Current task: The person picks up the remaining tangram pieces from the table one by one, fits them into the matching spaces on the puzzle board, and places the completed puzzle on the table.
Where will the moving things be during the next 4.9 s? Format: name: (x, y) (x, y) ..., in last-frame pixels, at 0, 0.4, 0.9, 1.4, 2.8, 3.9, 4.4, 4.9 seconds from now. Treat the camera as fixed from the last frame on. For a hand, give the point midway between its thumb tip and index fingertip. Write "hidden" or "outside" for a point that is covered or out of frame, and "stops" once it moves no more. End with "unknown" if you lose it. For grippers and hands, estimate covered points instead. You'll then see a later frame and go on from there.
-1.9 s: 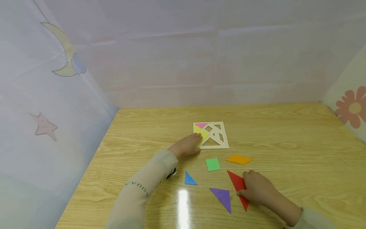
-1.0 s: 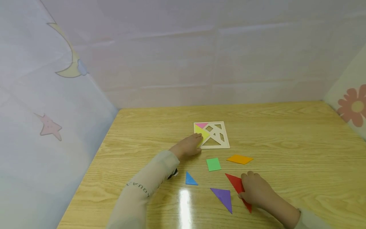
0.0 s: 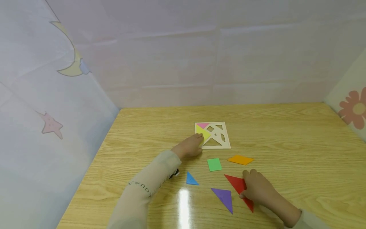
large red triangle tangram piece: (241, 189) (241, 187) (240, 186) (238, 184) (234, 159) (232, 149) (230, 146) (227, 145)
right hand: (247, 191) (245, 188) (247, 183) (244, 178) (243, 154) (240, 144) (238, 141) (234, 140)

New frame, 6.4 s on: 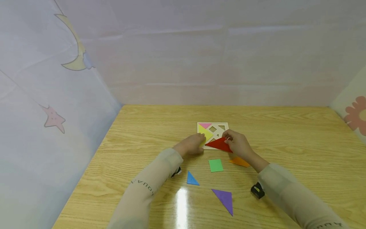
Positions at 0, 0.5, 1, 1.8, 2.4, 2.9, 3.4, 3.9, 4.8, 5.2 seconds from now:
large red triangle tangram piece: (221, 144) (219, 144) (218, 143) (218, 142) (216, 143) (215, 143) stops
right hand: (229, 140) (227, 139) (225, 137) (223, 136) (221, 136) (220, 136) (219, 137) (218, 139) (220, 141) (222, 144)

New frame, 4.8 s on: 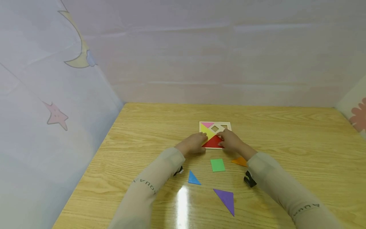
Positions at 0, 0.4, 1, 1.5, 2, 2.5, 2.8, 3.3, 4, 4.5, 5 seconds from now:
right hand: (222, 140) (224, 144) (229, 147) (235, 151) (240, 155) (244, 159) (246, 161) (248, 162) (247, 162) (249, 160) (250, 158)

